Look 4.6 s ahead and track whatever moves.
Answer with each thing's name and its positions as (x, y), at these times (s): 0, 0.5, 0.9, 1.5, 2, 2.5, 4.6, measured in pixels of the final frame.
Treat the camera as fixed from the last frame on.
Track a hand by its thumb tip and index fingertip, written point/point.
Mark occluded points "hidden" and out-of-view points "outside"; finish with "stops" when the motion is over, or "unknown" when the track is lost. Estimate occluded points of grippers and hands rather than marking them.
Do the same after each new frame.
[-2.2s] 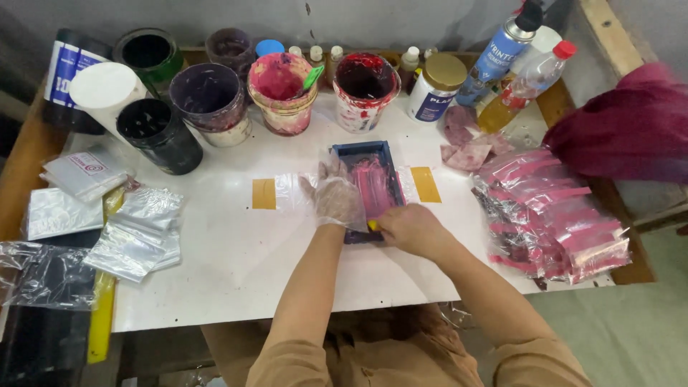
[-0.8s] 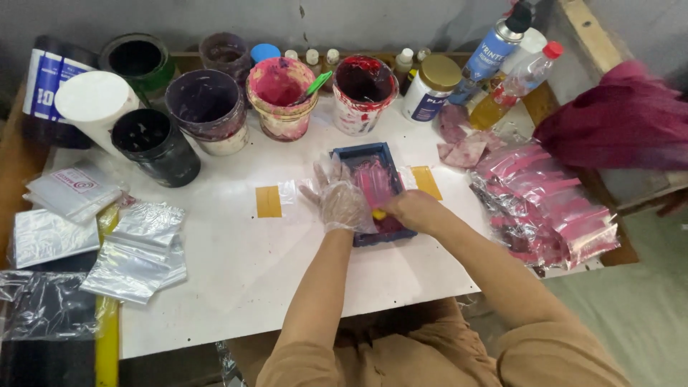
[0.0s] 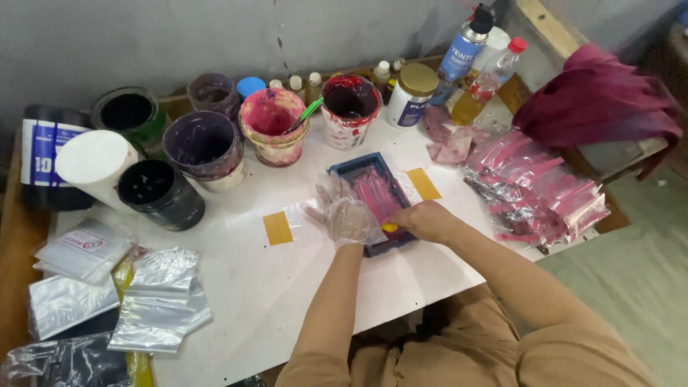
blue screen printing frame: (374, 203) (374, 203) (374, 203) (374, 203) (374, 203) (372, 200) (391, 187)
yellow squeegee: (390, 227) (368, 176) (365, 182) (383, 232) (400, 239) (399, 234) (415, 226)
left hand: (353, 208)/(343, 179) (348, 204)/(343, 177) (357, 197)/(348, 177) (357, 202)/(350, 178) (343, 181)/(329, 166) (321, 190)/(297, 182) (313, 202)/(304, 196)
right hand: (400, 224)/(390, 222) (377, 178)/(373, 178) (374, 183)/(369, 187) (394, 230)/(393, 232) (411, 248)/(399, 232) (407, 216)/(408, 204) (425, 211)/(427, 203)

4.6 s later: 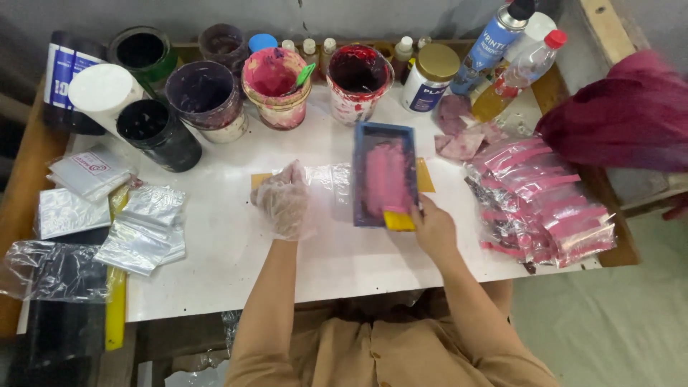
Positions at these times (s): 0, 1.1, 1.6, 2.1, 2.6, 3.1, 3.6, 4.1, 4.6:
blue screen printing frame: (385, 175) (327, 184) (324, 181) (325, 183) (329, 184) stops
yellow squeegee: (399, 219) (343, 223) (343, 223) (343, 223) (343, 223) (340, 223) (339, 207) (328, 153) (331, 170)
left hand: (301, 175)/(297, 167) (304, 186)/(298, 192) (297, 193)/(297, 194) (305, 186)/(298, 193) (302, 168)/(294, 159) (308, 175)/(308, 157) (302, 179)/(305, 154) (303, 173)/(305, 156) (303, 172)/(304, 154)
right hand: (413, 207)/(419, 199) (358, 214)/(358, 200) (390, 194)/(385, 186) (387, 194)/(383, 186) (361, 210)/(359, 202) (346, 233)/(345, 227) (346, 211)/(343, 206) (332, 156)/(331, 154) (334, 172)/(333, 175)

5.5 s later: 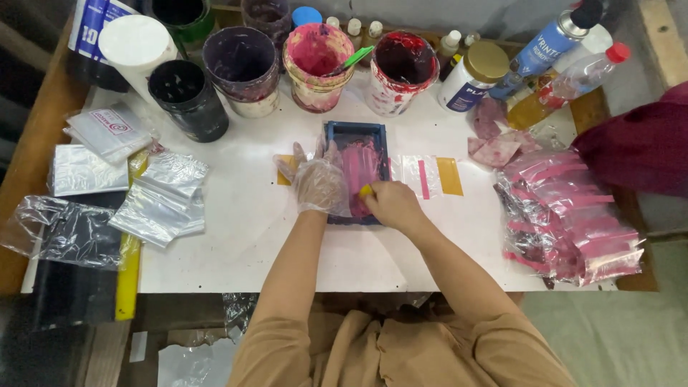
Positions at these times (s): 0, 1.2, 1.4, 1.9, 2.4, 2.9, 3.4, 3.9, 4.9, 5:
blue screen printing frame: (357, 173) (357, 173) (357, 173) (357, 173) (354, 170) (358, 174) (359, 173) (359, 172) (419, 164) (442, 167)
yellow squeegee: (365, 191) (352, 149) (353, 161) (363, 216) (369, 216) (369, 216) (369, 216) (369, 216) (426, 211) (445, 212)
left hand: (337, 156)/(335, 139) (336, 158)/(336, 139) (336, 158)/(337, 139) (325, 162)/(322, 134) (296, 149)/(263, 140) (320, 158)/(276, 144) (322, 158)/(275, 143) (321, 159)/(275, 144) (309, 155)/(274, 143) (297, 148)/(267, 142)
right hand: (366, 199)/(371, 197) (356, 153)/(355, 153) (356, 166)/(354, 168) (359, 225)/(360, 210) (385, 197)/(393, 187) (380, 201)/(387, 190) (381, 201)/(388, 190) (382, 200)/(388, 190) (440, 198)/(446, 191) (461, 201)/(468, 193)

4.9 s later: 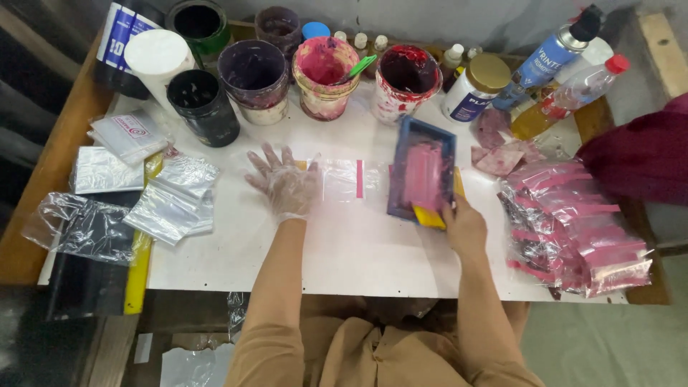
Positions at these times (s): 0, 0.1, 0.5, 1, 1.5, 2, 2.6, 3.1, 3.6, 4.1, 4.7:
blue screen printing frame: (423, 171) (445, 174) (375, 168) (329, 178) stops
yellow squeegee: (429, 217) (449, 218) (382, 214) (331, 219) (331, 219) (331, 217) (325, 212) (334, 179) (325, 158) stops
left hand: (315, 160)/(282, 148) (303, 152)/(275, 147) (293, 163)/(290, 160) (326, 168)/(309, 171) (309, 172)/(301, 173) (292, 166)/(288, 164) (302, 177)/(302, 151) (306, 172)/(305, 152) (300, 177)/(304, 153) (303, 175)/(303, 153) (305, 172)/(303, 152)
right hand: (443, 205)/(450, 198) (464, 208)/(471, 201) (400, 199)/(408, 190) (345, 205)/(353, 191) (343, 206)/(351, 191) (335, 226)/(339, 201) (333, 221)/(332, 218) (338, 177)/(334, 173) (336, 160)/(333, 159) (340, 159)/(337, 156) (336, 163)/(332, 164)

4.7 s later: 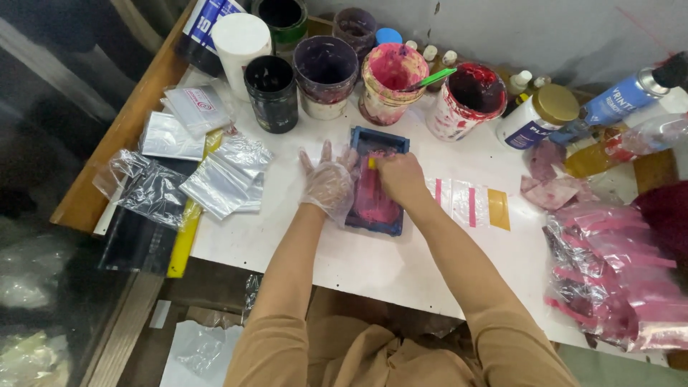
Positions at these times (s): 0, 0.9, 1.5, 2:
yellow squeegee: (373, 162) (372, 157) (379, 180) (370, 209)
right hand: (382, 167)/(378, 169) (383, 163)/(377, 164) (389, 186)/(384, 183) (382, 215)/(381, 216)

